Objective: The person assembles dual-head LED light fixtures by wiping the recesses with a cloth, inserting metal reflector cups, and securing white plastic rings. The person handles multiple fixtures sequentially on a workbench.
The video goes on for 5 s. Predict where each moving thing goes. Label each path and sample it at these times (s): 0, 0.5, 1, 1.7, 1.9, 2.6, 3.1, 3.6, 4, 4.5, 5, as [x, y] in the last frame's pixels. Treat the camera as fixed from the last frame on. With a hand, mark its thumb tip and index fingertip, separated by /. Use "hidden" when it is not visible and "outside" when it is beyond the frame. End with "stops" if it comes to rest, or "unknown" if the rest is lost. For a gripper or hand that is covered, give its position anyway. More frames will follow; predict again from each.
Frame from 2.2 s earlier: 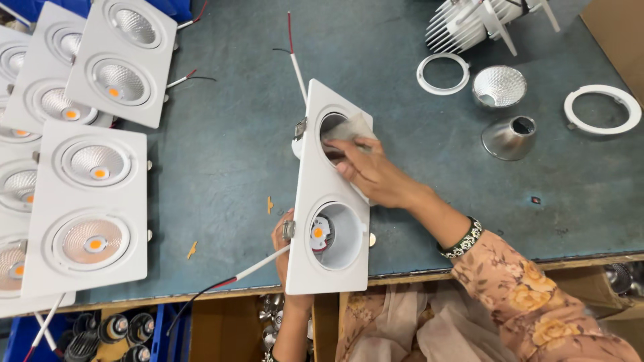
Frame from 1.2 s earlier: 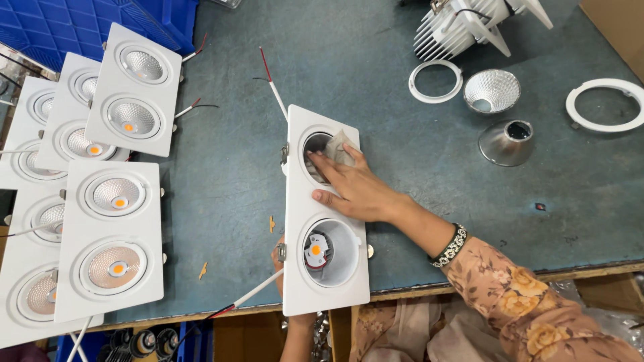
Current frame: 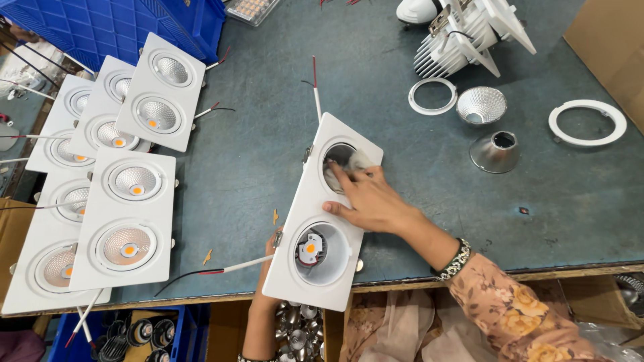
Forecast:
white dual-head LED fixture: [326, 211] [325, 209] [321, 203] [322, 204] [323, 204] [319, 203] [321, 194] stops
off-white wiping cloth: [357, 163] [348, 162] [345, 156] [347, 150] [348, 145] [375, 147] [422, 164] stops
metal reflector cup: [495, 152] [495, 152] [495, 152] [495, 152] [495, 152] [495, 152] [497, 144] [393, 221] [327, 233] [326, 236] [326, 238]
left hand: [306, 259]/[289, 228] [290, 244]/[291, 226] [307, 256]/[290, 227] [307, 253]/[293, 227] [306, 255]/[292, 228] [295, 251]/[284, 228] [312, 263]/[291, 221] [287, 239]/[288, 207] [288, 241]/[291, 210] [290, 247]/[284, 211] [308, 242]/[279, 201]
right hand: [323, 206]/[333, 160] [328, 195]/[323, 169] [320, 186]/[317, 159] [334, 169]/[320, 157] [336, 167]/[326, 154] [388, 131]/[382, 117] [480, 160]/[520, 124] [392, 242]/[409, 189] [316, 264]/[324, 222] [328, 257]/[323, 229] [330, 262]/[330, 235]

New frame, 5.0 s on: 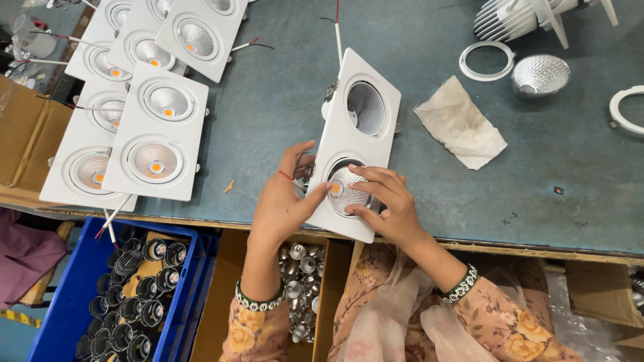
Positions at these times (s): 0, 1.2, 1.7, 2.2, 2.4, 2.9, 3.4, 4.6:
white dual-head LED fixture: [354, 147] [356, 147] [355, 147] [355, 149] [350, 152] [352, 152] [365, 170] [365, 171]
metal reflector cup: [348, 188] [346, 192] [345, 189] [345, 190] [340, 191] [346, 186] [345, 198] [341, 203]
metal reflector cup: [540, 75] [540, 75] [540, 75] [540, 75] [540, 75] [540, 75] [444, 122] [397, 133]
left hand: [331, 187]/[310, 141] [336, 181]/[334, 162] [340, 175]/[327, 166] [335, 182]/[328, 160] [336, 179]/[326, 160] [342, 77]/[306, 41] [405, 109]/[396, 92] [384, 136]/[377, 97]
right hand: [348, 212]/[353, 186] [346, 245]/[349, 194] [342, 241]/[347, 199] [347, 241]/[359, 189] [341, 244]/[356, 191] [493, 87]/[542, 45] [426, 142]/[453, 103] [387, 165]/[396, 138]

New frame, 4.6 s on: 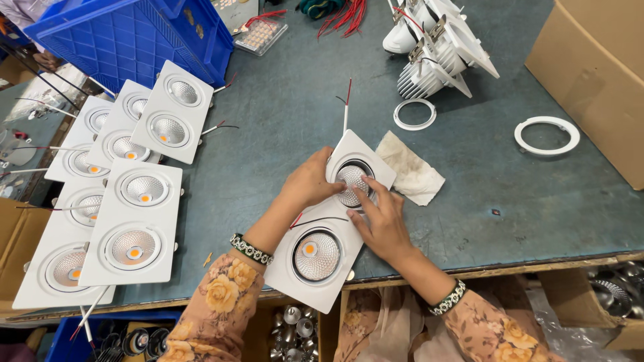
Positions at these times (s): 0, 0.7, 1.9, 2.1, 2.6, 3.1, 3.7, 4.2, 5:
left hand: [345, 187]/[333, 155] [343, 188]/[331, 158] [341, 179]/[331, 163] [343, 177]/[329, 163] [337, 179]/[325, 161] [340, 178]/[325, 163] [344, 178]/[326, 167] [316, 153]/[312, 143] [266, 278]/[255, 262]
right hand: [351, 212]/[354, 187] [349, 218]/[355, 195] [353, 215]/[355, 188] [353, 214]/[355, 193] [350, 221]/[351, 192] [339, 236]/[349, 193] [336, 240]/[346, 203] [402, 184]/[409, 169] [514, 130]/[552, 106]

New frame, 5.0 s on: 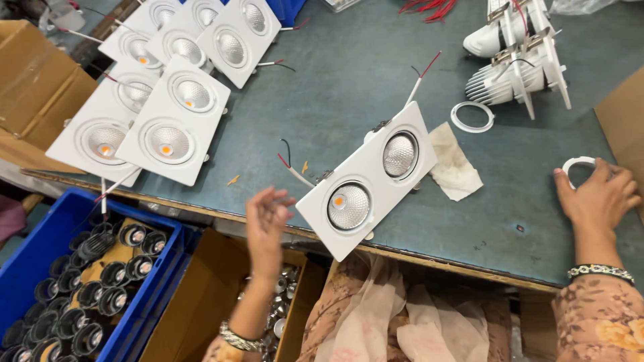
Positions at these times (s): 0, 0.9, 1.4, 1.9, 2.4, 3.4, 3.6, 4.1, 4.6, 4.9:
white dual-head LED fixture: [370, 181] [364, 147] [365, 131] [391, 183] [405, 189] [394, 186] [398, 186] stops
metal reflector cup: [348, 206] [380, 182] [394, 171] [424, 157] [428, 156] [381, 141] stops
metal reflector cup: [401, 155] [365, 124] [348, 110] [370, 204] [391, 222] [412, 222] [420, 223] [422, 220] [417, 219] [418, 215]
wide white plastic ring: [582, 173] [535, 294] [530, 293] [491, 258] [422, 229] [436, 194] [425, 210] [415, 208] stops
left hand: [285, 216]/[277, 200] [416, 169]/[429, 144] [368, 88]/[361, 62] [359, 202]/[344, 195] [387, 202]/[373, 166] [372, 187]/[378, 175] [378, 189]/[384, 177] stops
right hand: [554, 169]/[599, 159] [543, 302]/[551, 273] [542, 305]/[541, 271] [484, 276]/[498, 231] [422, 244]/[431, 206] [430, 215]/[428, 174] [412, 235]/[426, 185] [399, 235]/[419, 183] [393, 225]/[415, 181] [396, 223]/[412, 178]

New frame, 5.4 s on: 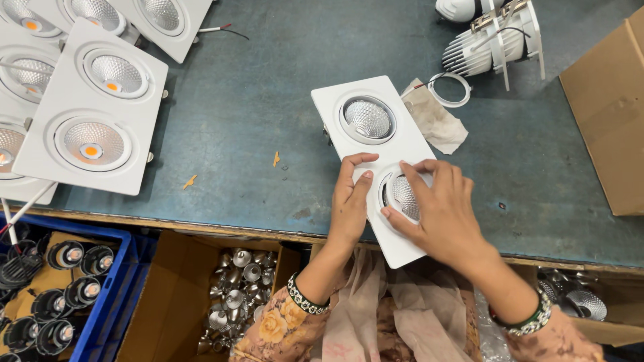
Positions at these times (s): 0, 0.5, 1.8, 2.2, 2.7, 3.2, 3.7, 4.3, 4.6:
white dual-head LED fixture: [386, 165] [386, 165] [397, 165] [401, 162] [404, 159] [415, 161] [405, 163] [382, 160] [385, 166]
metal reflector cup: [368, 119] [366, 119] [377, 115] [385, 114] [388, 112] [397, 113] [391, 115] [411, 125] [414, 134]
metal reflector cup: [404, 197] [402, 198] hidden [416, 197] [417, 193] [431, 196] [418, 197] [354, 188] [346, 191]
wide white plastic ring: [408, 198] [406, 199] hidden [418, 197] [420, 193] [431, 196] [418, 197] [354, 188] [349, 190]
left hand: [368, 173]/[375, 159] [366, 173]/[373, 157] [374, 167]/[378, 144] [383, 165]/[391, 146] [388, 161]/[397, 145] [390, 156]/[401, 132] [375, 161]/[385, 141] [361, 136]/[374, 130] [363, 139]/[373, 139]
right hand: [388, 215]/[403, 166] [397, 211]/[409, 149] [372, 177]/[404, 129] [399, 179]/[412, 137] [416, 172]/[427, 127] [454, 137]/[476, 74] [429, 168]/[443, 121] [391, 250]/[372, 185] [369, 224]/[352, 199]

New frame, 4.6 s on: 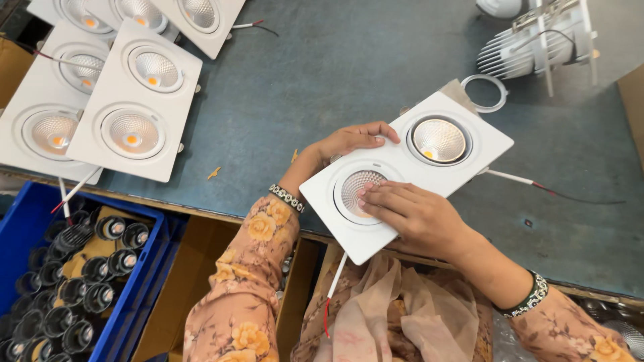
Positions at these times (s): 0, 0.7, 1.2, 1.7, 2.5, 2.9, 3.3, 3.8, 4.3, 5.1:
white dual-head LED fixture: [404, 171] [401, 178] [402, 182] [403, 182] [405, 179] [405, 180] [422, 190] [433, 203] [459, 212] [457, 214]
metal reflector cup: [439, 140] [431, 142] [430, 147] [431, 145] [431, 143] [431, 143] [446, 152] [463, 161] [483, 169] [500, 171]
metal reflector cup: [362, 193] [354, 201] [354, 208] [358, 209] [353, 219] [356, 209] [376, 220] [396, 231] [407, 235] [426, 242]
wide white plastic ring: [364, 193] [357, 201] [358, 207] [361, 208] [355, 219] [358, 210] [378, 220] [397, 231] [408, 235] [426, 242]
left hand: [383, 142]/[395, 142] [349, 164]/[347, 174] [348, 169]/[348, 177] [342, 156]/[356, 158] [385, 149]/[366, 101] [373, 144]/[347, 93] [399, 172]/[374, 109] [353, 216]/[361, 199] [364, 223]/[384, 197] [381, 215]/[391, 196]
right hand: [381, 229]/[364, 204] [381, 238]/[346, 211] [375, 236]/[355, 217] [388, 253]/[358, 220] [378, 237]/[357, 215] [374, 239]/[359, 217] [399, 248]/[383, 228] [420, 288]/[400, 242] [341, 233]/[369, 126] [474, 195]/[497, 116]

